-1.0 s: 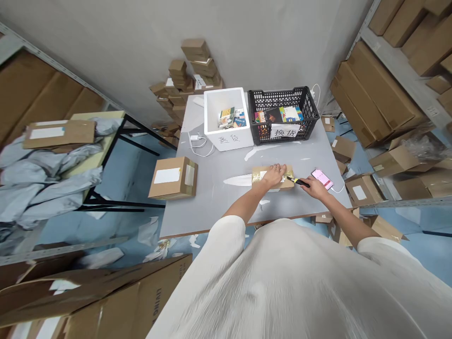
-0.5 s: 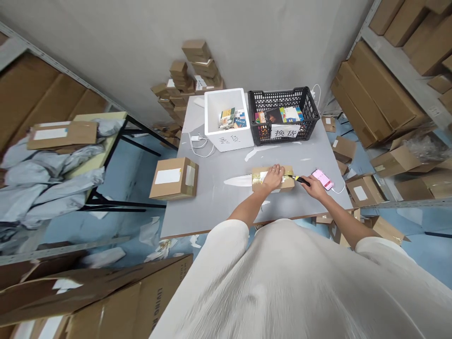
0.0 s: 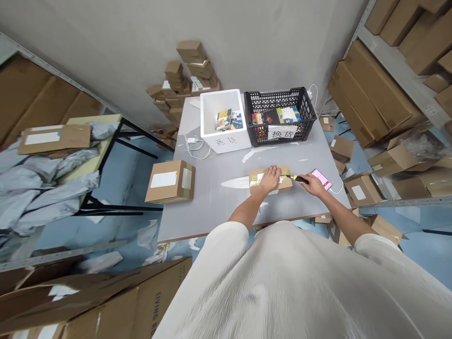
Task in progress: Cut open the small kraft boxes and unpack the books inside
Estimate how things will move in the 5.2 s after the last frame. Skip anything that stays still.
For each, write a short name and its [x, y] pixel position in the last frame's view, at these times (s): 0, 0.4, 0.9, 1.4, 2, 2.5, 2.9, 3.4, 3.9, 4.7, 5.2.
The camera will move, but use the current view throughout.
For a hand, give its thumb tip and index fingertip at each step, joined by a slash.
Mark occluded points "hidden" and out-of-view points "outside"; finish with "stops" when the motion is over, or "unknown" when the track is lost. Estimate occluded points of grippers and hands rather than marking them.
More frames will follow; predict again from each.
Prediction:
small taped kraft box: [270, 179] [268, 180] [270, 182] [269, 182] [272, 181] [266, 178] [262, 183] stops
black and yellow utility knife: [300, 179] [305, 170] [284, 169] [282, 175] [291, 173] [293, 180] [292, 185] [294, 177] [292, 179] [295, 183] [294, 185]
left hand: [277, 178]/[280, 169] [277, 179]/[280, 170] [269, 192]/[269, 185] [259, 187]/[259, 185] [283, 184]/[274, 170] [268, 193]/[279, 176] [270, 194]/[276, 179] [270, 195]/[275, 183] [270, 195]/[275, 183] [269, 180]/[273, 171] [271, 183]/[277, 170]
right hand: [300, 181]/[297, 176] [306, 174]/[305, 168] [283, 174]/[283, 170] [281, 179]/[281, 175] [288, 177]/[290, 176] [287, 176]/[289, 178] [289, 182]/[291, 187] [295, 178]/[293, 179] [293, 181]/[293, 183] [296, 185]/[294, 183] [295, 188]/[292, 184]

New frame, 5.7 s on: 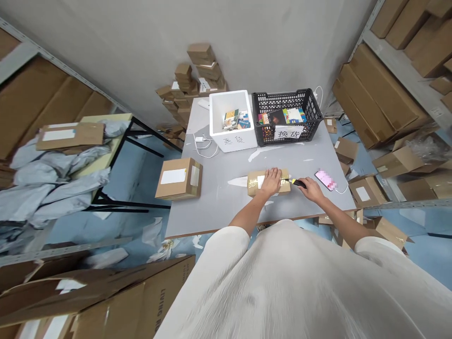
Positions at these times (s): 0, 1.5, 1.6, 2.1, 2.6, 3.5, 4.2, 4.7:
small taped kraft box: [268, 182] [277, 185] [276, 180] [275, 179] [278, 187] [276, 172] stops
black and yellow utility knife: [299, 183] [299, 174] [299, 175] [296, 181] [301, 171] [278, 169] [273, 168] [272, 167]
left hand: [279, 182]/[282, 169] [263, 184]/[258, 175] [262, 186]/[256, 175] [269, 199]/[254, 184] [260, 185]/[253, 182] [261, 182]/[263, 174] stops
right hand: [301, 185]/[299, 180] [298, 176]/[298, 175] [297, 178]/[299, 177] [295, 184]/[297, 185] [299, 174]/[300, 175] [279, 171]/[277, 171] [270, 170]/[273, 171] [270, 169]/[273, 172]

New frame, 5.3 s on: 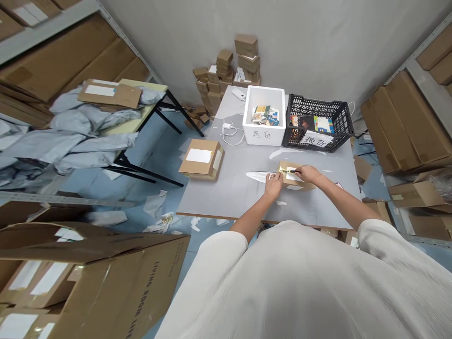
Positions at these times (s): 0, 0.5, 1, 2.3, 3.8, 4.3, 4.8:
black and yellow utility knife: [295, 171] [301, 173] [309, 175] [336, 181] [329, 181] [328, 179] [321, 177]
left hand: [280, 181]/[284, 174] [280, 181]/[284, 174] [279, 181]/[283, 174] [293, 184]/[292, 174] [302, 187]/[305, 177] stops
right hand: [296, 172]/[297, 175] [301, 174]/[301, 176] [309, 176]/[309, 178] [339, 182]/[336, 184] [330, 183]/[329, 187] [329, 183]/[328, 184] [325, 178]/[323, 178]

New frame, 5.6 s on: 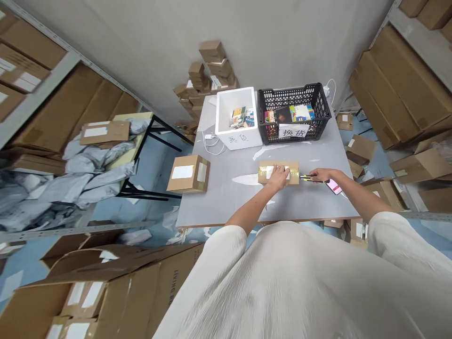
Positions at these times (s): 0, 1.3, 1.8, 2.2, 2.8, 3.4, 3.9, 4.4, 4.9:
black and yellow utility knife: [308, 177] [309, 177] [310, 176] [307, 175] [310, 174] [306, 166] [287, 164] [292, 178] [299, 171]
left hand: [285, 184]/[289, 172] [288, 173]/[292, 162] [288, 172]/[291, 161] [287, 169]/[290, 162] [286, 170]/[290, 162] [286, 182]/[283, 168] [273, 187]/[274, 180] [276, 178]/[272, 169] [288, 186]/[286, 166]
right hand: [308, 182]/[313, 183] [309, 180]/[307, 175] [310, 178]/[308, 173] [306, 176]/[304, 171] [309, 177]/[306, 171] [306, 170]/[305, 164] [289, 168]/[288, 165] [290, 181]/[290, 180] [297, 174]/[298, 173]

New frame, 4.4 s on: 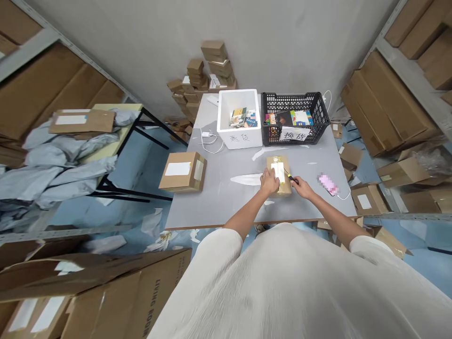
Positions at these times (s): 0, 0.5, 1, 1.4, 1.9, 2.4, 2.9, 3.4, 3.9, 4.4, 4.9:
small taped kraft box: [278, 176] [277, 174] [272, 179] [270, 182] [270, 182] [270, 183] [271, 181] [271, 180] [271, 183] [271, 180] [271, 179]
black and yellow utility knife: [293, 179] [300, 172] [300, 183] [302, 185] [297, 178] [298, 182] [308, 186] [304, 182] stops
left hand: [277, 178]/[272, 169] [289, 186]/[287, 167] [282, 190]/[285, 176] [283, 194]/[285, 182] [282, 195]/[285, 184] [282, 194]/[285, 184] [282, 179]/[283, 172] [281, 184]/[282, 182] [278, 190]/[280, 188] [275, 180]/[279, 173] [277, 177]/[281, 170]
right hand: [292, 181]/[291, 180] [298, 175]/[299, 174] [294, 177]/[296, 181] [302, 184]/[303, 187] [300, 179]/[298, 180] [298, 187]/[300, 188] [305, 185]/[307, 187] [305, 183]/[302, 184] [301, 186]/[299, 183] stops

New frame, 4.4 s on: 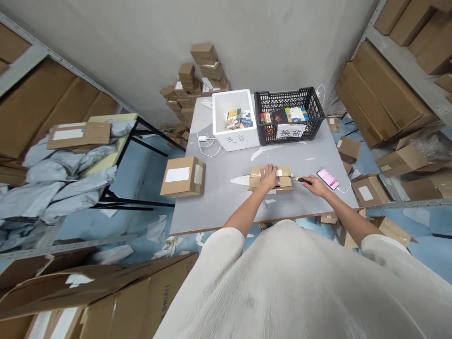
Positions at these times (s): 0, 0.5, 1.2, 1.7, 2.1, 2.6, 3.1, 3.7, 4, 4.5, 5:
red book in white wrapping: hidden hidden [270, 179] [270, 179] [270, 179] [270, 179] [270, 179] [270, 179] [264, 179] [264, 181] [286, 153]
left hand: [274, 178]/[278, 170] [276, 174]/[279, 167] [272, 175]/[276, 165] [251, 185]/[249, 176] [253, 189]/[254, 183] [261, 197]/[264, 184] [260, 194]/[250, 177] [258, 193]/[257, 164] [258, 194]/[257, 166] [257, 195]/[253, 169] [259, 194]/[252, 170]
right hand: [302, 183]/[299, 179] [301, 182]/[298, 178] [310, 180]/[310, 175] [305, 183]/[308, 180] [301, 176]/[302, 176] [286, 167]/[287, 163] [286, 173]/[283, 161] [289, 180]/[286, 177] [270, 183]/[271, 183] [271, 182]/[272, 182] [297, 153]/[301, 151]

